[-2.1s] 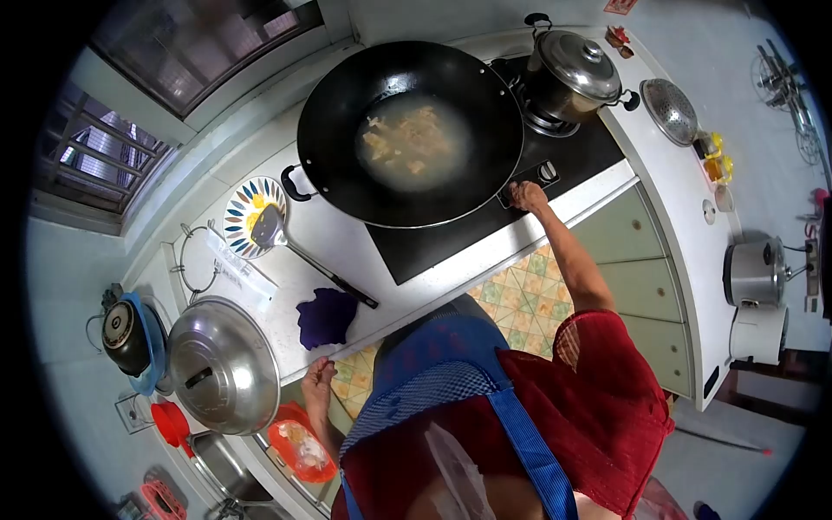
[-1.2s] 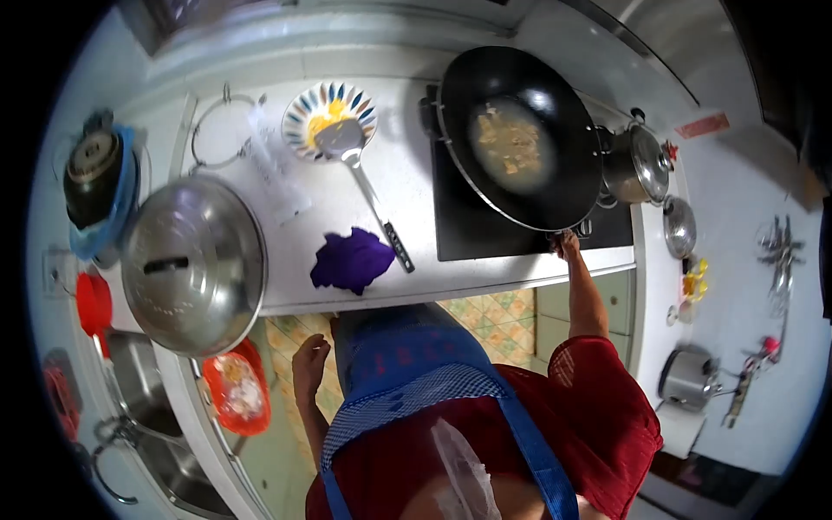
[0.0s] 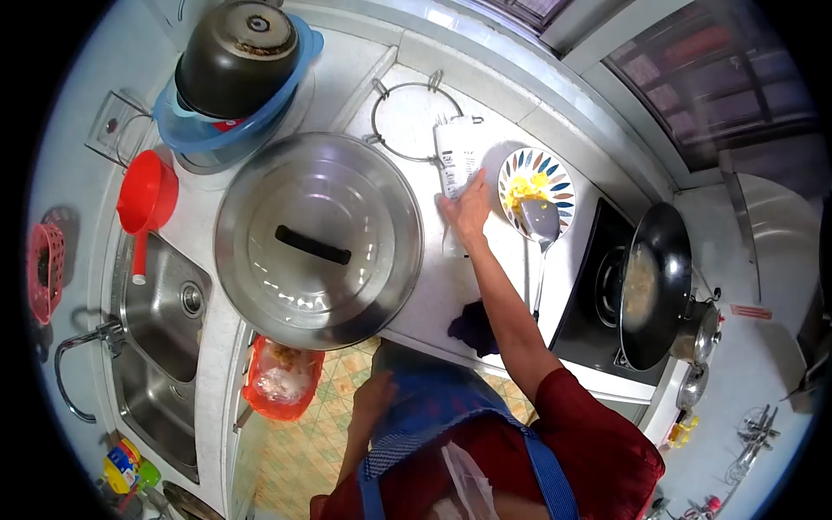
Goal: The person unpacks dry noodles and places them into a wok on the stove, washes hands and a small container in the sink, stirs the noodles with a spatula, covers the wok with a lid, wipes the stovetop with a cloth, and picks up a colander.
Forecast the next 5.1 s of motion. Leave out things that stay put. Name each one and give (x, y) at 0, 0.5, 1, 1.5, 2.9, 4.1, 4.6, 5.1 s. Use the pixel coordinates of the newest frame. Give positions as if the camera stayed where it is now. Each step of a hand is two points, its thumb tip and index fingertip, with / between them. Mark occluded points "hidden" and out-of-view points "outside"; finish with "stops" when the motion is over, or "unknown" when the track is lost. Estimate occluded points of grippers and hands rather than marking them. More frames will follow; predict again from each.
white noodle package: (459, 179) (463, 178) (513, 248) (492, 288) (556, 313) (559, 315) (575, 339) (570, 353)
bundle of dry noodles: hidden hidden hidden hidden hidden (487, 259) (499, 263) (510, 268)
left hand: (395, 387)/(390, 373) (408, 382)/(409, 364) (517, 310)/(503, 245) (517, 313)/(502, 257) (494, 250)/(510, 244) (487, 244)/(502, 241) (488, 240)/(499, 245) (505, 237)/(512, 244)
right hand: (441, 198)/(486, 174) (457, 207)/(474, 188) (485, 291)/(513, 256) (485, 331)/(508, 277) (582, 357)/(591, 323) (577, 362)/(581, 333) (593, 384)/(600, 355) (585, 398)/(593, 371)

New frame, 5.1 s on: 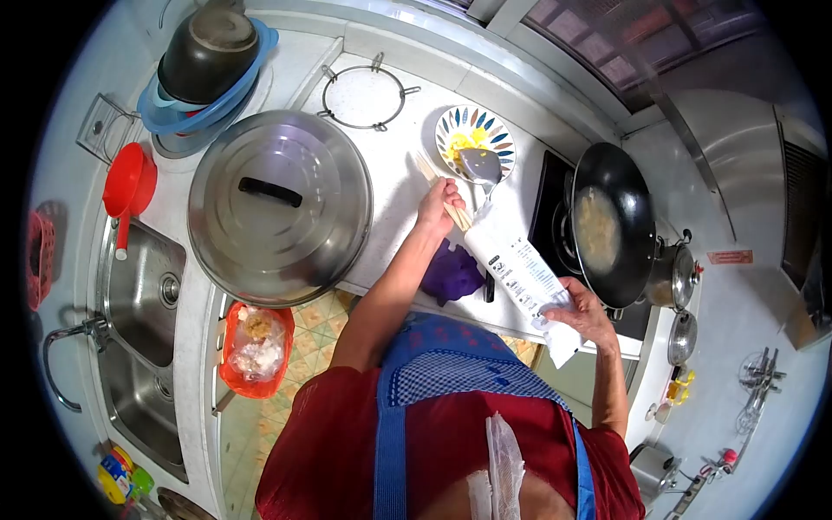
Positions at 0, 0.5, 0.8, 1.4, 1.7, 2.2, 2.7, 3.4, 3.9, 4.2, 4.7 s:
white noodle package: (523, 276) (588, 268) (690, 287) (693, 309) (692, 310) (691, 303) (688, 296) (687, 295) (682, 304) (685, 312) (699, 305)
bundle of dry noodles: (452, 205) (528, 171) (642, 191) (646, 215) (643, 208) (649, 207) (651, 205) (656, 205) (647, 195) (645, 197) (631, 194)
left hand: (444, 178)/(451, 183) (530, 141)/(537, 153) (648, 155)/(651, 167) (645, 160)/(647, 170) (640, 151)/(642, 159) (645, 153)/(647, 163) (649, 161)/(653, 172) (660, 164)/(662, 171) (644, 142)/(649, 153) (642, 140)/(648, 151) (621, 130)/(628, 142)
right hand: (545, 315)/(549, 288) (584, 316)/(592, 291) (676, 327)/(683, 306) (686, 341)/(687, 323) (686, 342)/(687, 323) (681, 335)/(686, 316) (670, 326)/(674, 301) (667, 326)/(671, 307) (670, 337)/(672, 314) (674, 345)/(678, 325) (695, 333)/(697, 311)

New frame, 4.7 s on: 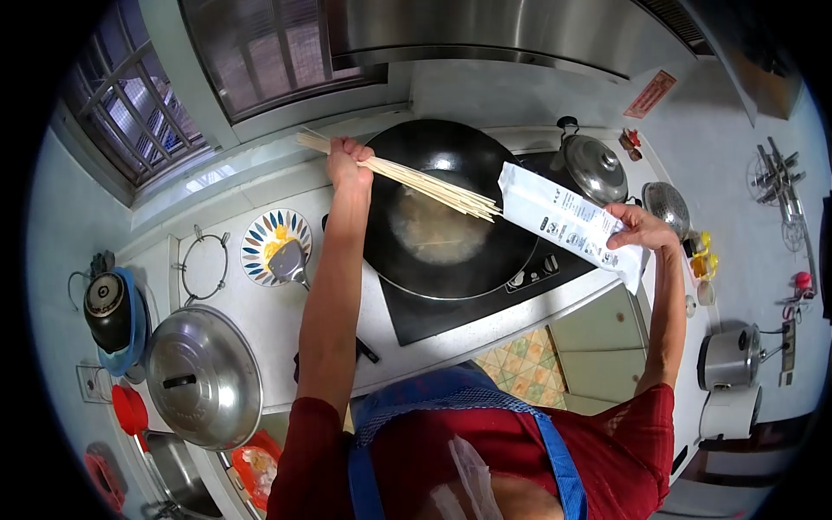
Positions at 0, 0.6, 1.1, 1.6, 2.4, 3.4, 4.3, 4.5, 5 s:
white noodle package: (572, 221) (572, 214) (521, 192) (506, 198) (485, 348) (306, 383) stops
bundle of dry noodles: (402, 173) (402, 176) (400, 175) (394, 178) (402, 189) (394, 197) (422, 132) (419, 134) (426, 162)
left hand: (331, 135)/(342, 139) (328, 132)/(337, 140) (331, 123)/(335, 131) (327, 125)/(331, 134) (331, 129)/(326, 138) (341, 132)/(347, 143) (404, 66)/(417, 75) (400, 67)/(413, 77) (410, 109)/(418, 109)
right hand: (609, 249)/(595, 219) (595, 231)/(584, 197) (541, 201)/(521, 174) (523, 185)/(508, 168) (532, 363)/(523, 349) (524, 301)/(523, 271) (483, 223)/(473, 209) (482, 222)/(476, 210) (491, 238)/(491, 225)

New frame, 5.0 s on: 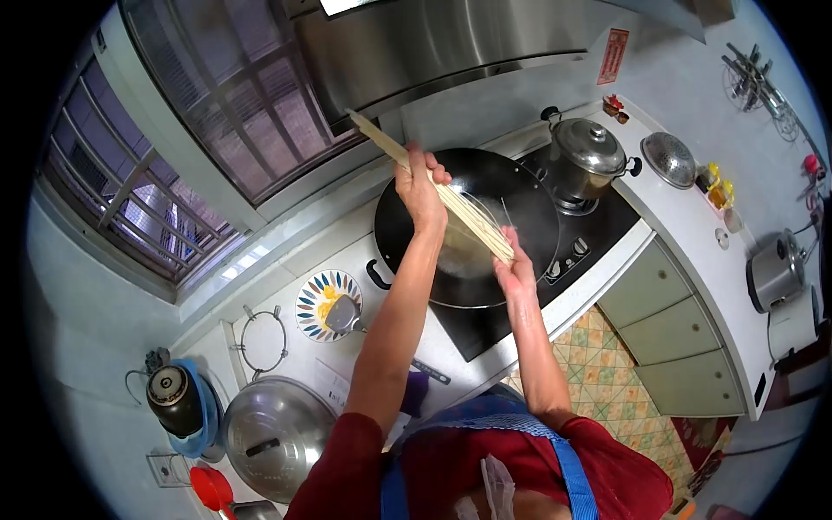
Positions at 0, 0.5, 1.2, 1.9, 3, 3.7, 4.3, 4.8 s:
bundle of dry noodles: (439, 190) (416, 183) (273, 320) (261, 372) (427, 171) (434, 179) (456, 193) (469, 194)
left hand: (413, 150)/(418, 148) (394, 142)/(403, 141) (237, 301)/(247, 293) (220, 363)/(227, 357) (434, 147)/(435, 149) (447, 175)/(450, 180) (468, 201)/(473, 206) (481, 191)/(486, 202)
right hand: (517, 238)/(513, 227) (487, 228)/(480, 218) (353, 328)/(339, 330) (335, 359)/(325, 361) (505, 217)/(498, 203) (492, 213)/(483, 208) (519, 121)/(501, 122) (496, 112)/(489, 107)

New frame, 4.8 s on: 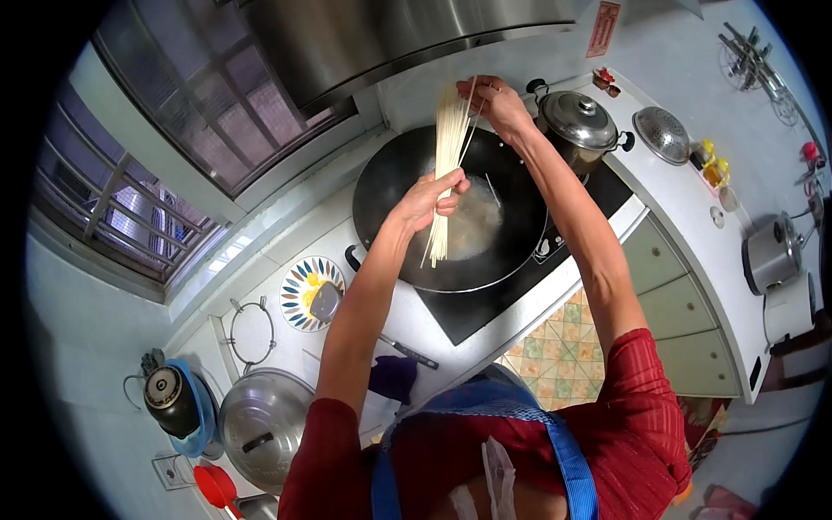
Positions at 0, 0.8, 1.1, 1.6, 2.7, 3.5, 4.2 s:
bundle of dry noodles: (446, 174) (421, 173) (408, 181) (421, 166) (443, 182) (457, 183) (450, 186)
left hand: (459, 171)/(464, 181) (430, 183)/(438, 189) (419, 190)/(426, 197) (433, 155)/(442, 160) (460, 187)/(451, 191) (462, 182)/(457, 191) (452, 191)/(443, 201)
right hand: (474, 85)/(466, 80) (483, 73)/(465, 88) (494, 60)/(482, 60) (453, 108)/(441, 112) (498, 89)/(487, 92) (469, 185)/(463, 174) (456, 190)/(466, 190)

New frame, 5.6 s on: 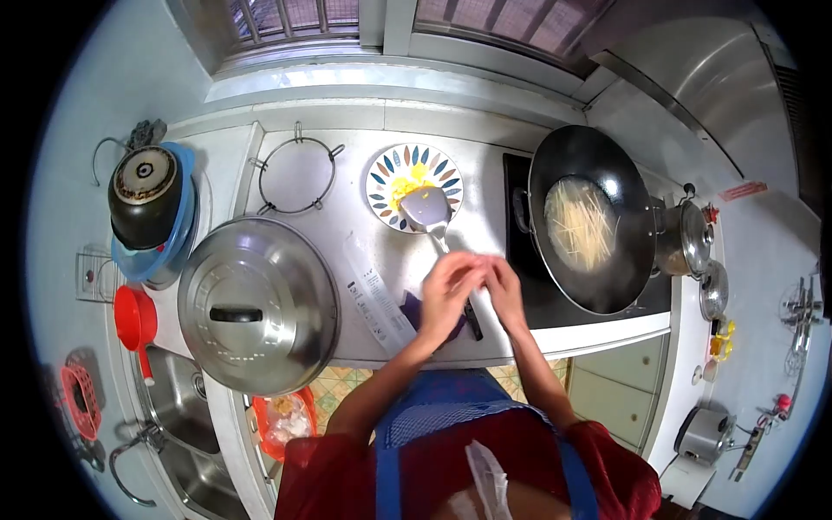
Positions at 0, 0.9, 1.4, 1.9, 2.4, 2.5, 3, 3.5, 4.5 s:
white noodle package: (380, 302) (380, 302) (380, 302) (380, 302) (380, 302) (380, 302) (366, 300) (387, 340) (324, 396)
left hand: (479, 273)/(476, 262) (371, 343)/(369, 333) (375, 345)/(374, 337) (402, 327)/(405, 316) (460, 322)/(463, 313) (442, 333)/(442, 321) (389, 317)/(358, 300) (381, 369)/(369, 342) (357, 447)/(350, 436)
right hand: (485, 263)/(478, 262) (476, 185)/(483, 187) (471, 181)/(480, 180) (466, 268)/(466, 272) (576, 299)/(578, 290) (613, 276)/(611, 265) (473, 332)/(471, 321) (440, 350)/(429, 328) (349, 431)/(336, 419)

